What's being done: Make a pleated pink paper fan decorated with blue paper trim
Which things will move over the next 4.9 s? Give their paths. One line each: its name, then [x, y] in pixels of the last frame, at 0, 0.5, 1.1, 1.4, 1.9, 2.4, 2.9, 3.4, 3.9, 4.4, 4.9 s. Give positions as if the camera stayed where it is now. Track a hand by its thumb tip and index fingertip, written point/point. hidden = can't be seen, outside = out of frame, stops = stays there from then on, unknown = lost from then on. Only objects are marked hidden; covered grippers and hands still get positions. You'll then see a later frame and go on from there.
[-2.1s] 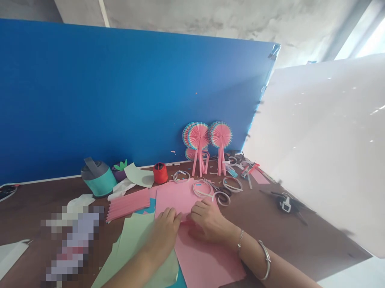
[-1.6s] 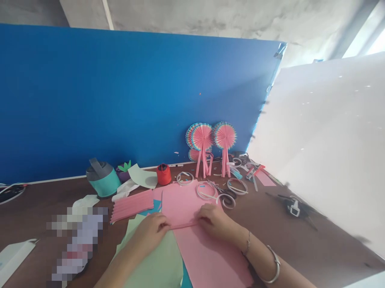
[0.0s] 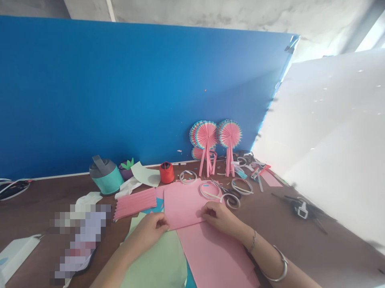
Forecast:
pink paper sheet with blue trim: [183, 208] [183, 207] [183, 207] [183, 208] [182, 206] [182, 205] [184, 205] [178, 202] [181, 200] [182, 209] [183, 209]
left hand: [167, 225]/[168, 231] [166, 224]/[168, 228] [165, 224]/[169, 228] [165, 225]/[168, 230] [163, 226]/[172, 227] [172, 225]/[178, 233] [160, 217]/[171, 216] [186, 218]/[184, 233] [172, 220]/[179, 201] [182, 229]/[183, 232] [173, 231]/[174, 237]
right hand: [206, 216]/[203, 218] [204, 215]/[205, 216] [206, 216]/[204, 218] [207, 217]/[204, 218] [205, 214]/[198, 213] [205, 217]/[198, 220] [205, 217]/[206, 222] [197, 222]/[192, 223] [203, 235]/[194, 238] [202, 218]/[196, 224] [201, 221]/[201, 227]

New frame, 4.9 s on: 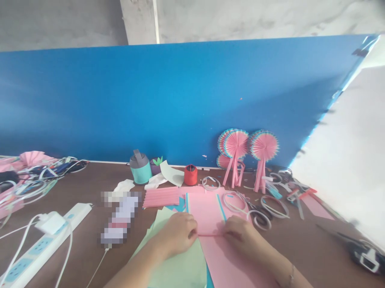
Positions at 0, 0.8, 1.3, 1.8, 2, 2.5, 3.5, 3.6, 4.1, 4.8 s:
left hand: [195, 233]/[195, 239] [189, 225]/[186, 231] [187, 223]/[183, 228] [185, 222]/[182, 227] [186, 222]/[183, 227] [187, 222]/[184, 228] [188, 222]/[195, 228] [190, 223]/[196, 228] [190, 225]/[212, 231] [181, 210]/[187, 212]
right hand: [224, 231]/[223, 238] [229, 227]/[224, 229] [226, 226]/[226, 225] [227, 225]/[226, 226] [227, 224]/[224, 227] [227, 226]/[232, 234] [227, 226]/[227, 231] [226, 224]/[230, 233] [223, 237]/[209, 231] [230, 226]/[224, 228]

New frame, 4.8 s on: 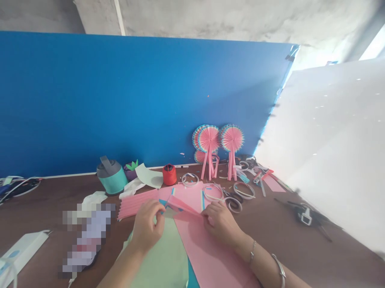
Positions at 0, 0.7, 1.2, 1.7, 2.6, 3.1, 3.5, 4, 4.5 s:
left hand: [160, 213]/[166, 213] [175, 217]/[183, 205] [179, 222]/[181, 227] [171, 219]/[176, 221] [170, 217]/[174, 221] [170, 216]/[173, 221] [170, 217]/[177, 218] [161, 221]/[175, 228] [172, 217]/[176, 221]
right hand: [208, 217]/[203, 220] [200, 229]/[193, 224] [203, 218]/[200, 222] [204, 214]/[197, 217] [205, 212]/[201, 215] [205, 213]/[202, 215] [205, 213]/[198, 211] [206, 220]/[204, 225] [202, 209]/[198, 213]

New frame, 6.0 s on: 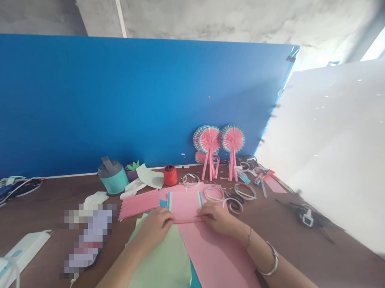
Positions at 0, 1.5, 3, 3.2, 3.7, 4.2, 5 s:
pink paper sheet with blue trim: [185, 207] [184, 208] [185, 204] [186, 201] [178, 198] [185, 210] [184, 211]
left hand: [172, 220]/[176, 224] [170, 217]/[175, 220] [155, 213]/[165, 212] [165, 215]/[171, 219] [171, 208]/[171, 220] [184, 223]/[190, 220] [173, 218]/[175, 226]
right hand: [205, 216]/[198, 220] [207, 214]/[203, 218] [208, 222]/[202, 220] [206, 217]/[197, 214] [190, 229]/[183, 228] [197, 219]/[193, 223] [206, 213]/[202, 217]

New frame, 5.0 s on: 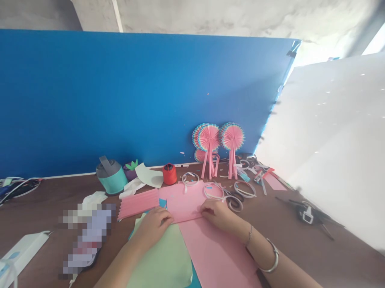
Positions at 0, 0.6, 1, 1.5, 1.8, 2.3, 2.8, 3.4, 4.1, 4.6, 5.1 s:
pink paper sheet with blue trim: [184, 210] [184, 212] [185, 210] [185, 210] [184, 210] [184, 210] [184, 210] [185, 210] [173, 202] [183, 209] [183, 206]
left hand: [172, 217]/[174, 225] [174, 222]/[174, 228] [170, 218]/[172, 223] [170, 216]/[172, 221] [170, 217]/[172, 222] [170, 217]/[172, 223] [169, 217]/[188, 214] [161, 220]/[173, 226] [178, 213]/[173, 231] [177, 218]/[179, 219] [175, 217]/[183, 216]
right hand: [205, 212]/[202, 216] [214, 221]/[203, 217] [208, 213]/[201, 217] [208, 212]/[204, 214] [207, 212]/[204, 214] [208, 212]/[205, 215] [207, 215]/[193, 214] [210, 215]/[208, 219] [194, 220]/[188, 224] [195, 224]/[190, 221] [203, 210]/[199, 214]

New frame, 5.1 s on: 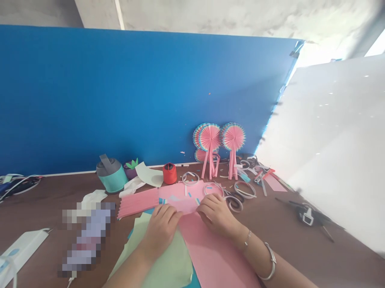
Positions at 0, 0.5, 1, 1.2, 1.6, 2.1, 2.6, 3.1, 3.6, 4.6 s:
left hand: [175, 216]/[183, 216] [175, 220]/[178, 226] [175, 219]/[178, 223] [175, 218]/[178, 223] [174, 220]/[176, 227] [171, 217]/[174, 221] [169, 217]/[172, 221] [169, 218]/[171, 223] [169, 216]/[170, 222] [168, 217]/[178, 215]
right hand: [203, 210]/[199, 214] [210, 223]/[201, 221] [207, 219]/[202, 218] [206, 219]/[202, 218] [211, 219]/[206, 220] [208, 213]/[203, 215] stops

